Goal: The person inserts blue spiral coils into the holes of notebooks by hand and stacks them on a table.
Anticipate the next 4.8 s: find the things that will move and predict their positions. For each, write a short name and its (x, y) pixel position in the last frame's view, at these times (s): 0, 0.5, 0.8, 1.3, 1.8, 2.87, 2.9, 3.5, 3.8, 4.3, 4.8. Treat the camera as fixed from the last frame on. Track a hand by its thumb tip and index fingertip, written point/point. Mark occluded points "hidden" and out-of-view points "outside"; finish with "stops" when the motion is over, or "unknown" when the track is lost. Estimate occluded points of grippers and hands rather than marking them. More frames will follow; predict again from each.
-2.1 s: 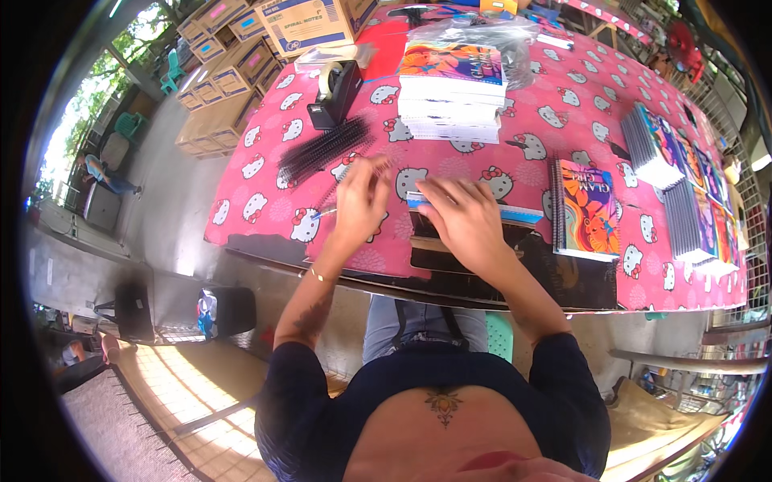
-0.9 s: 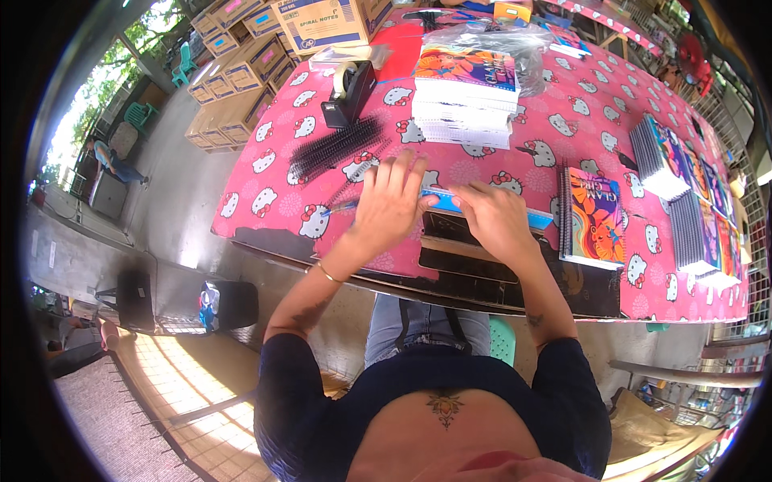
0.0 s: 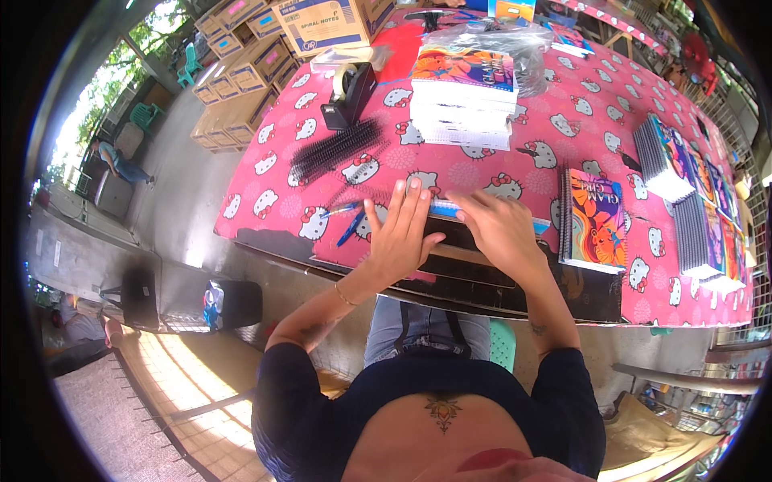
colorful Glam Girl notebook: (485, 216) (484, 216) (486, 214) (489, 214) (494, 216) (471, 216) (470, 217) (456, 213) (453, 210) (453, 209) (502, 216)
thin spiral coil: (386, 200) (385, 203) (392, 196) (407, 188) (406, 196) (422, 199) (426, 196) (453, 203) (456, 201) (454, 201) (507, 204)
left hand: (441, 225)/(424, 184) (435, 203)/(432, 187) (437, 210)/(437, 194) (436, 207)/(428, 171) (459, 235)/(441, 181) (477, 237)/(481, 179) (476, 241)/(482, 184) (485, 278)/(499, 229) (494, 264)/(504, 210) (501, 223)/(498, 212) (521, 221)/(544, 201)
right hand: (463, 214)/(454, 197) (466, 213)/(456, 197) (466, 215)/(457, 199) (462, 212)/(455, 197) (480, 218)/(477, 202) (499, 226)/(501, 215) (497, 226)/(500, 215) (495, 228)/(490, 218) (490, 229)/(485, 215) (518, 221)/(515, 215) (539, 245)/(534, 233)

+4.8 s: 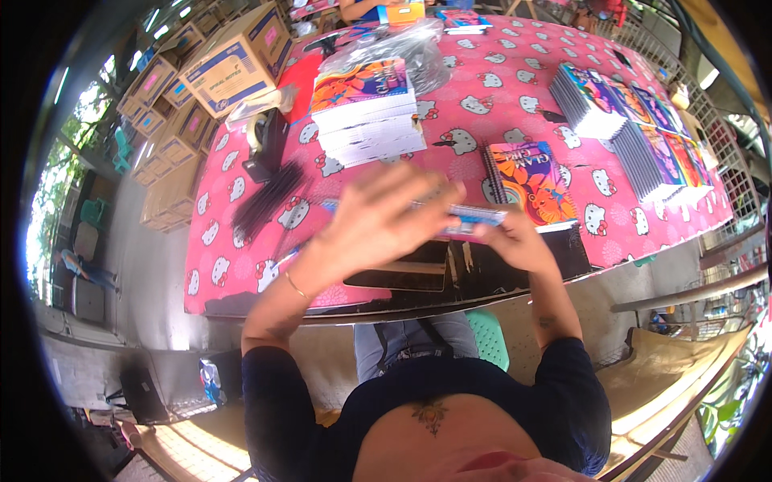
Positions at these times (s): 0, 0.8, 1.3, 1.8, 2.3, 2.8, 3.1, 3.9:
colorful Glam Girl notebook: (422, 217) (532, 185) stops
colorful Glam Girl notebook: (361, 84) (369, 84) (439, 214) (389, 227) (407, 216) stops
thin spiral coil: (420, 205) (497, 190) stops
thin spiral coil: hidden hidden hidden hidden (277, 193) (292, 250) (292, 250) (314, 238)
black cardboard notebook stand: (396, 264) (396, 264) (396, 264) (387, 261) (407, 253) stops
left hand: (438, 217)/(451, 190) (340, 88)/(339, 72) (415, 201)/(425, 177) (296, 229)/(295, 212) (313, 183)/(306, 166) (329, 234)/(326, 222) (329, 233)/(325, 222) (379, 237)/(339, 198)
right hand: (470, 231)/(462, 221) (516, 238)/(523, 200) (450, 236)/(452, 220) (418, 240)/(440, 197) (438, 215)/(455, 179) (351, 225)/(351, 217) (351, 226)/(353, 218) (376, 224)/(370, 214)

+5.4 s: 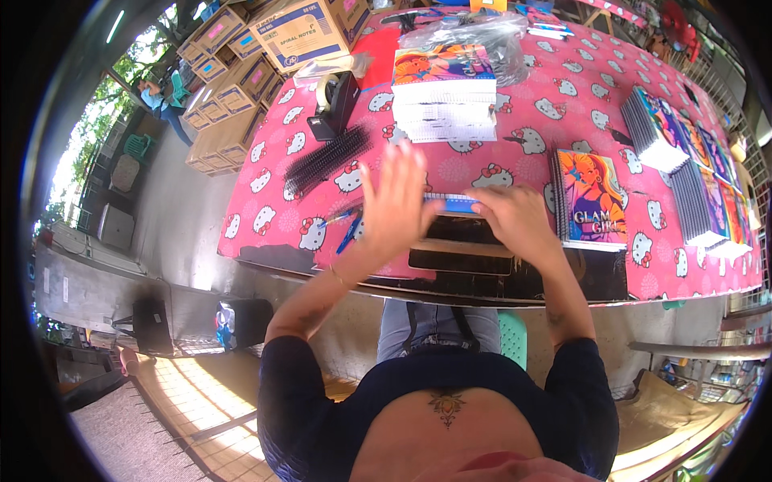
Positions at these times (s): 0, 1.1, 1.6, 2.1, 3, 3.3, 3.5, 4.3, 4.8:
colorful Glam Girl notebook: (473, 206) (445, 206) (440, 202) (439, 202) (560, 175) (591, 200) (585, 198) stops
colorful Glam Girl notebook: (444, 65) (444, 65) (444, 65) (444, 65) (444, 65) (455, 61) (442, 63) (480, 197) (440, 199)
thin spiral coil: (392, 199) (436, 194) (443, 192) (446, 192) (503, 153) (559, 197) (553, 195) stops
black cardboard notebook stand: (462, 245) (449, 244) (445, 241) stops
left hand: (441, 206)/(416, 157) (470, 243)/(479, 192) (480, 248)/(488, 198) (492, 240)/(489, 191) (511, 206)/(533, 165) (448, 76)/(446, 57) (433, 89)/(435, 75) (452, 181)/(469, 161) (341, 165)/(328, 150)
right hand: (478, 208)/(471, 194) (491, 216)/(493, 191) (488, 218)/(484, 206) (489, 219)/(487, 204) (577, 204)/(596, 172) (610, 200)/(626, 182) (603, 195)/(621, 178) (487, 222)/(494, 196) (516, 212)/(532, 176)

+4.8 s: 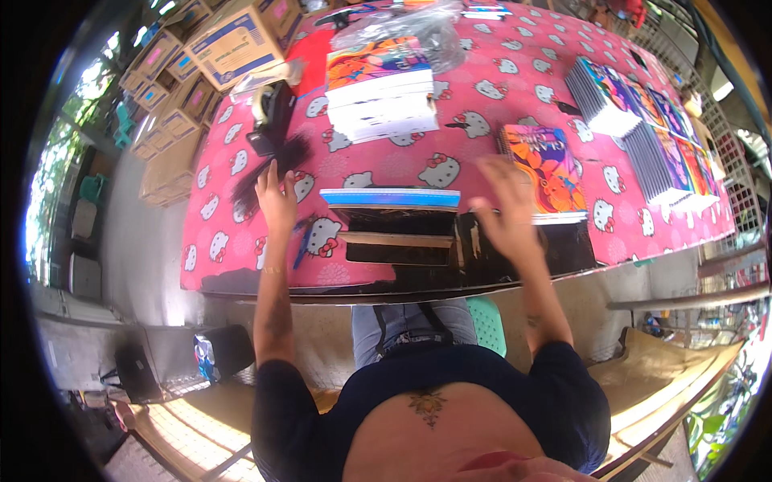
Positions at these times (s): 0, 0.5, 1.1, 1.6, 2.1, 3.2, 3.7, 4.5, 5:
colorful Glam Girl notebook: (391, 199) (391, 199) (406, 184) (408, 188) (407, 189) (411, 194) (412, 195) (414, 200) (399, 199)
thin spiral coil: hidden hidden (301, 216) (295, 221) (296, 220) (317, 212) (328, 209) (349, 201) (358, 195)
black cardboard notebook stand: (396, 235) (396, 235) (396, 235) (396, 235) (396, 235) (396, 235) (396, 235) (417, 239) (408, 238)
left hand: (289, 173)/(274, 160) (286, 164)/(279, 160) (332, 200)/(329, 189) (331, 203)/(325, 194) (338, 207)/(330, 188) (376, 213)/(330, 178) (392, 224)/(364, 180) (410, 216)/(394, 165) (418, 218)/(412, 159)
right hand: (471, 200)/(483, 162) (493, 205)/(514, 166) (354, 188)/(349, 167) (356, 197)/(355, 191) (352, 195)/(358, 191) (382, 196)/(374, 187) (410, 194)/(402, 185) (443, 202)/(449, 158) (432, 200)/(442, 171)

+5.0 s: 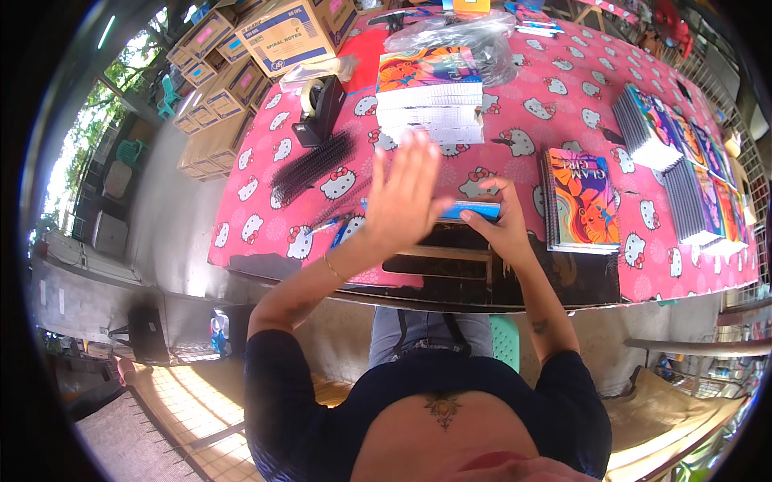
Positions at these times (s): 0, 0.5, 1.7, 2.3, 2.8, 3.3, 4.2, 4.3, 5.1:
colorful Glam Girl notebook: (432, 210) (423, 206) (431, 203) (576, 198) (582, 198) stops
colorful Glam Girl notebook: (427, 69) (427, 69) (427, 69) (428, 68) (426, 69) (425, 70) (429, 204) (427, 204) (459, 207)
thin spiral coil: (392, 201) (419, 197) (434, 190) (549, 198) stops
left hand: (449, 230)/(449, 172) (472, 216)/(462, 158) (457, 214)/(476, 196) (423, 91)/(427, 78) (420, 94)/(425, 83) (413, 75)/(413, 71) (381, 197)/(372, 167) (375, 198)/(372, 173) (384, 211)/(382, 201)
right hand: (464, 214)/(477, 186) (469, 220)/(462, 216) (473, 217)/(473, 210) (563, 247)/(575, 214) (543, 238)/(555, 207) (478, 252)/(480, 215) (458, 231)/(485, 197) (458, 230)/(482, 197) (408, 207)/(410, 199)

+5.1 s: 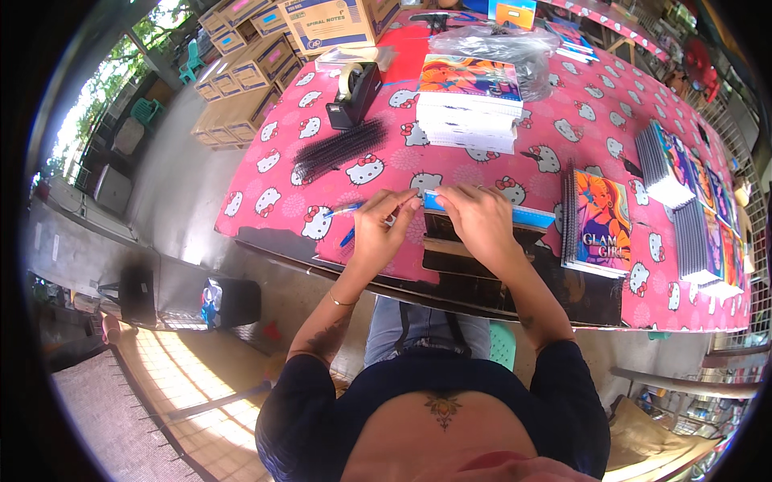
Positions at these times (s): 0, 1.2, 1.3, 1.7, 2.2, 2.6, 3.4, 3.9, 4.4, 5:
colorful Glam Girl notebook: (490, 210) (495, 212) (494, 214) (490, 212) (485, 215) (476, 211) (454, 208) (455, 204) (456, 206) (605, 214)
thin spiral coil: (368, 202) (390, 200) (392, 201) (404, 194) (429, 197) (447, 195) (454, 198) (456, 196) (457, 198) (570, 212)
left hand: (416, 203)/(414, 192) (451, 231)/(432, 182) (450, 230)/(433, 178) (459, 239)/(453, 186) (472, 253)/(474, 201) (474, 241)/(480, 191) (494, 257)/(505, 204) (502, 219)/(503, 196) (493, 217)/(498, 206) (478, 95)/(484, 79)
right hand: (440, 202)/(443, 195) (464, 204)/(462, 196) (467, 206)/(466, 195) (485, 212)/(481, 200) (515, 227)/(527, 184) (503, 221)/(518, 195) (498, 228)/(493, 215) (513, 223)/(506, 210) (510, 213)/(517, 207) (627, 220)/(635, 205)

